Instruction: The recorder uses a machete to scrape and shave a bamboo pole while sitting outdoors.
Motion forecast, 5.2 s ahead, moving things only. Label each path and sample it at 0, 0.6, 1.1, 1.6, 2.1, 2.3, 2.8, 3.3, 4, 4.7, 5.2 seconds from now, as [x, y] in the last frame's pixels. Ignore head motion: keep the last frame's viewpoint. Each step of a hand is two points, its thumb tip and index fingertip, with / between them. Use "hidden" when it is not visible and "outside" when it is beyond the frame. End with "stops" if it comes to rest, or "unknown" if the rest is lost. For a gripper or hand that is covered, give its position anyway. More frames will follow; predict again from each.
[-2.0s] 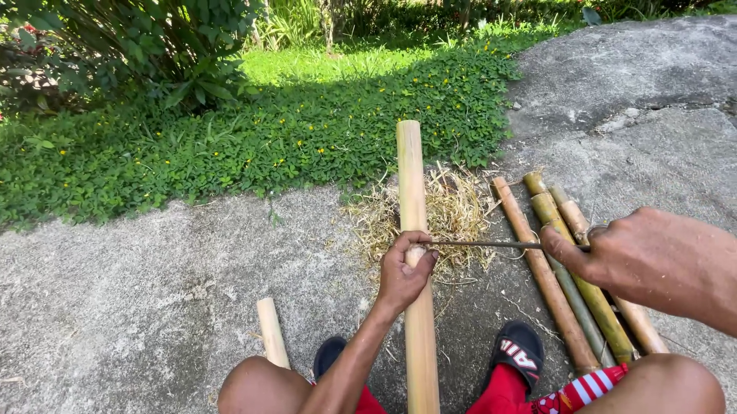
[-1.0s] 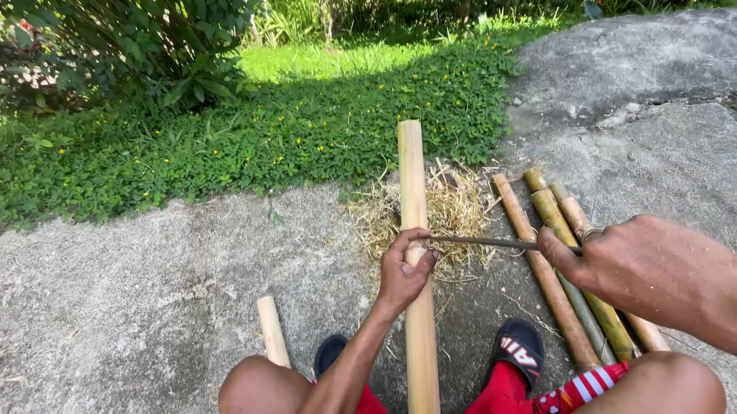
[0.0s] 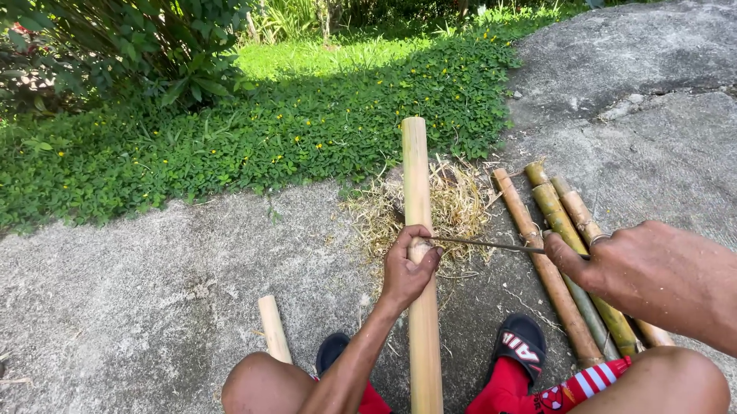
machete with wrapped handle: [526, 248] [525, 250] [531, 235] [527, 241] [528, 248] [528, 251] [669, 175] [553, 229] [439, 226] [438, 217] [443, 227]
left hand: [438, 252]/[431, 238] [440, 253]/[431, 233] [438, 252]/[428, 225] [437, 252]/[433, 238] [438, 253]/[431, 235] [439, 252]/[433, 240] [437, 252]/[426, 233] [442, 256]/[418, 229] [449, 269]/[432, 241] [445, 270]/[429, 242] [444, 270]/[438, 250]
right hand: [615, 273]/[553, 235] [608, 276]/[552, 234] [615, 261]/[559, 225] [612, 267]/[555, 228] [613, 278]/[557, 240] [615, 271]/[559, 239] [657, 174]/[642, 195] [552, 255]/[539, 247] [465, 227]/[470, 222] [462, 211]/[472, 218] [463, 229]/[468, 225]

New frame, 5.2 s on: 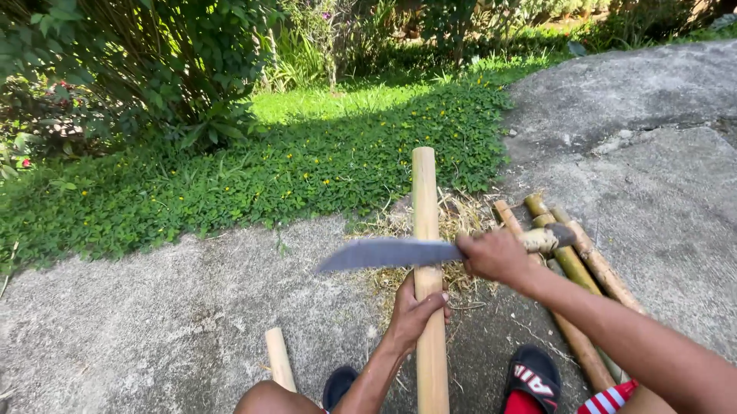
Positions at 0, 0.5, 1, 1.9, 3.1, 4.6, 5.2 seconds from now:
machete with wrapped handle: [443, 251] [445, 218] [442, 260] [442, 270] [445, 215] [439, 288] [437, 283]
left hand: [446, 292]/[440, 273] [446, 292]/[442, 274] [438, 289]/[437, 274] [440, 298]/[439, 283] [441, 298]/[440, 276] [438, 307]/[440, 290] [436, 296]/[438, 279]
right hand: [463, 252]/[467, 248] [470, 217]/[474, 217] [468, 250]/[473, 247] [463, 261]/[469, 254] [467, 217]/[478, 222] [467, 268]/[472, 264] [465, 277]/[468, 271]

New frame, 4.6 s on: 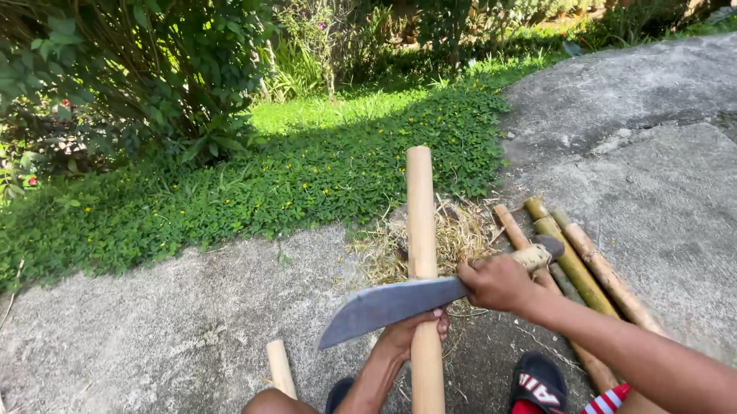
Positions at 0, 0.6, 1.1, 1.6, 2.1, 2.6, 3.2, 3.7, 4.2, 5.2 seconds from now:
pale shaved long bamboo pole: [424, 299] [422, 298] [427, 296] [425, 294] [428, 298] [425, 297] [423, 300] [421, 296] [403, 286] [419, 308]
machete with wrapped handle: [440, 291] [438, 286] [444, 275] [445, 253] [449, 224] [452, 198] [442, 224] [444, 246] [493, 189] [437, 283]
left hand: [439, 310]/[441, 293] [437, 299]/[439, 282] [445, 307]/[439, 283] [446, 313]/[439, 283] [446, 311]/[439, 282] [443, 310]/[437, 281] [438, 311]/[434, 285] [434, 308]/[435, 286] [409, 282]/[411, 267] [427, 301]/[425, 281]
right hand: [467, 271]/[472, 267] [465, 280]/[469, 274] [466, 272]/[470, 266] [467, 252]/[471, 249] [469, 229]/[477, 228] [469, 213]/[478, 214] [462, 229]/[470, 227] [467, 248]/[473, 249] [492, 193]/[489, 195] [463, 292]/[459, 279]

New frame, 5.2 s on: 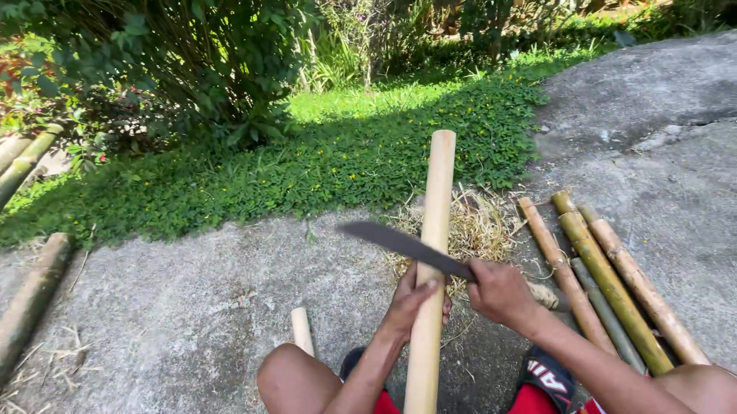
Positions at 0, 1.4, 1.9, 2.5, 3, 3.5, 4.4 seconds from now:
machete with wrapped handle: [449, 266] [463, 169] [459, 188] [472, 168] [461, 191] [460, 209] [458, 213]
left hand: [437, 280]/[436, 263] [441, 295]/[434, 260] [440, 293]/[434, 260] [442, 298]/[434, 263] [439, 295]/[435, 266] [436, 296]/[437, 267] [431, 292]/[438, 277]
right hand: [474, 275]/[471, 264] [476, 182]/[485, 186] [473, 194]/[483, 194] [485, 180]/[495, 185] [476, 195]/[487, 197] [480, 210]/[486, 209] [475, 218]/[483, 216]

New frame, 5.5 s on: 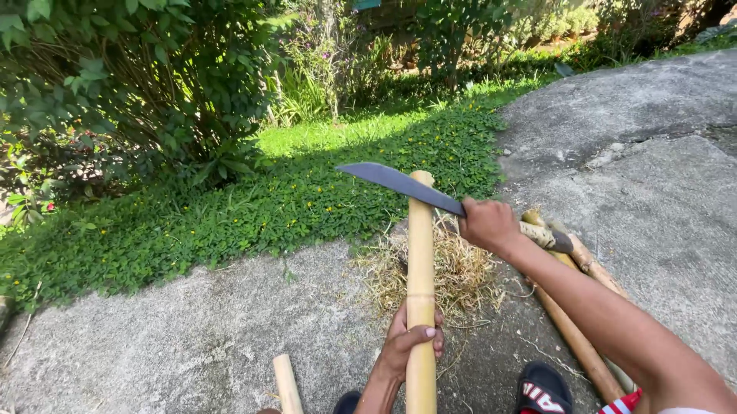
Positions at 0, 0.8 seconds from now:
machete with wrapped handle: [449, 205] [436, 297]
right hand: [462, 214]/[472, 213] [460, 288]/[463, 282]

